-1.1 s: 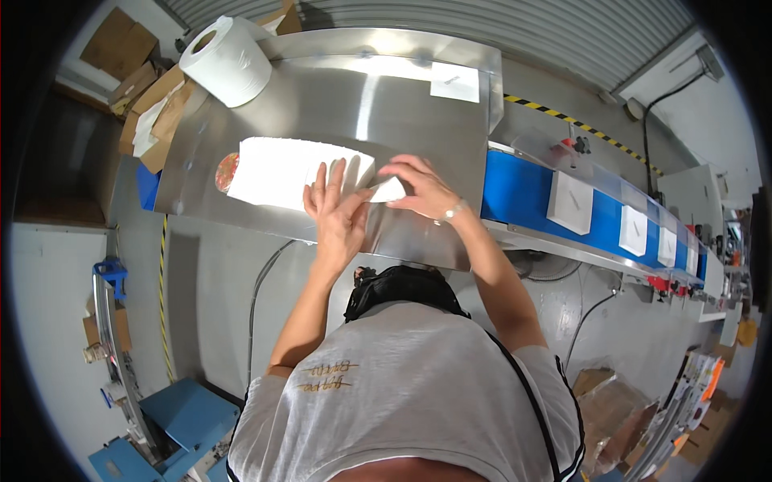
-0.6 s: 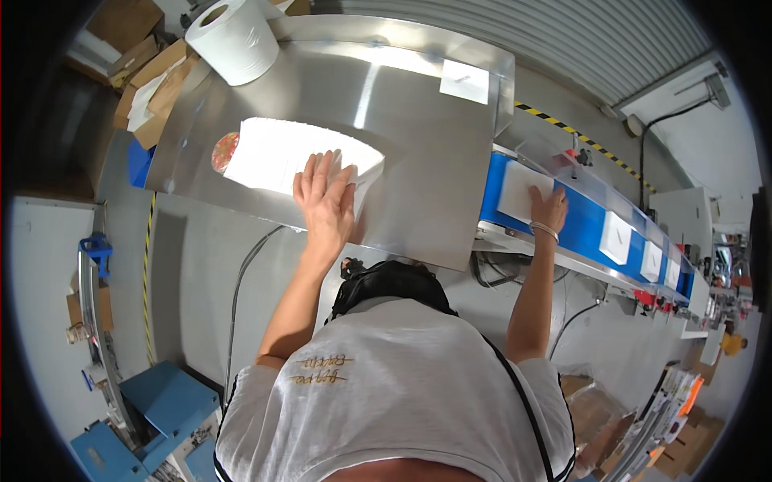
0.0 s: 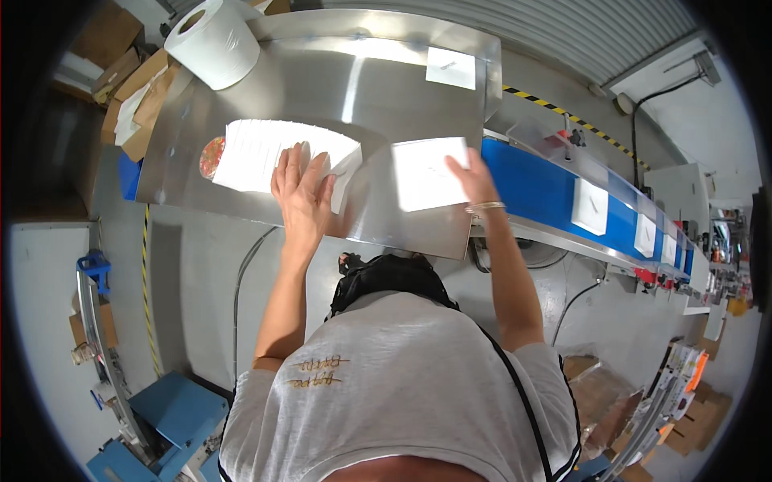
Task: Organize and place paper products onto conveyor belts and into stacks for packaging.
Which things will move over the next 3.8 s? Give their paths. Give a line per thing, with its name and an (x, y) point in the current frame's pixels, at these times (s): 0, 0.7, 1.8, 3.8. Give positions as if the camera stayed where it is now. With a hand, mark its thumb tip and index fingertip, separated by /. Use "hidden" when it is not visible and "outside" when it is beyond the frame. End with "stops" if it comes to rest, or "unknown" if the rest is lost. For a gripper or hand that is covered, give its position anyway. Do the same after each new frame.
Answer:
white napkin bundle: (431, 174) (555, 192) (555, 192) hidden
white napkin bundle: hidden (364, 172) (586, 208) (586, 208)
white napkin bundle: hidden hidden (452, 169) (653, 244)
left hand: (332, 179)/(324, 157) (336, 180)/(328, 153) (312, 173)/(312, 151) (289, 168)/(290, 151)
right hand: (448, 160)/(455, 155) (379, 168)/(381, 149) (469, 171)/(469, 156) (517, 168)/(535, 172)

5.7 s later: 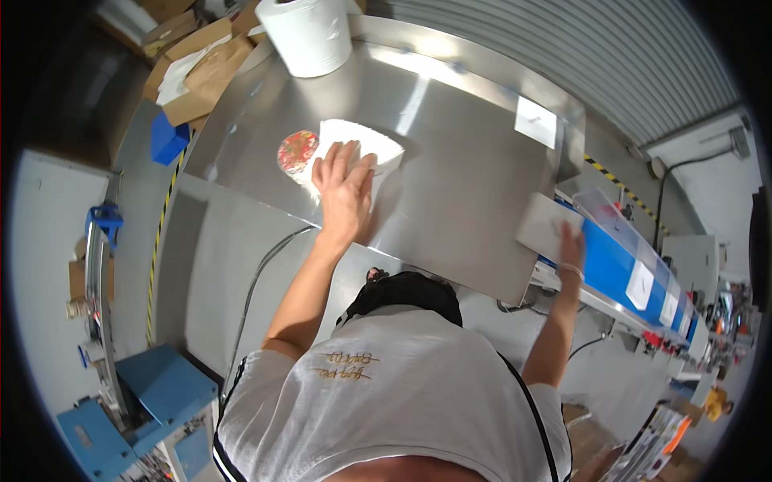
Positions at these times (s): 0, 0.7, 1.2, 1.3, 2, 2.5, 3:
row of folded white napkins: (352, 152) (352, 152) (352, 152) (352, 152) (342, 139) (442, 187) (457, 206)
white napkin bundle: (549, 228) (633, 309) (633, 309) (633, 309) (633, 309) (633, 309) hidden
white napkin bundle: hidden (396, 165) (562, 240) (580, 248) (640, 294) stops
white napkin bundle: hidden hidden hidden hidden (400, 175) (583, 249) (643, 287)
left hand: (372, 173)/(377, 156) (381, 175)/(381, 161) (361, 168)/(364, 148) (360, 169)/(365, 150) (352, 169)/(336, 131) (432, 210)/(445, 183) (454, 235)/(468, 219)
right hand: (566, 234)/(570, 227) (406, 172)/(408, 151) (578, 235)/(583, 239) (593, 245)/(607, 252) (406, 165)/(412, 154) (592, 243)/(592, 245) (601, 262)/(618, 258)

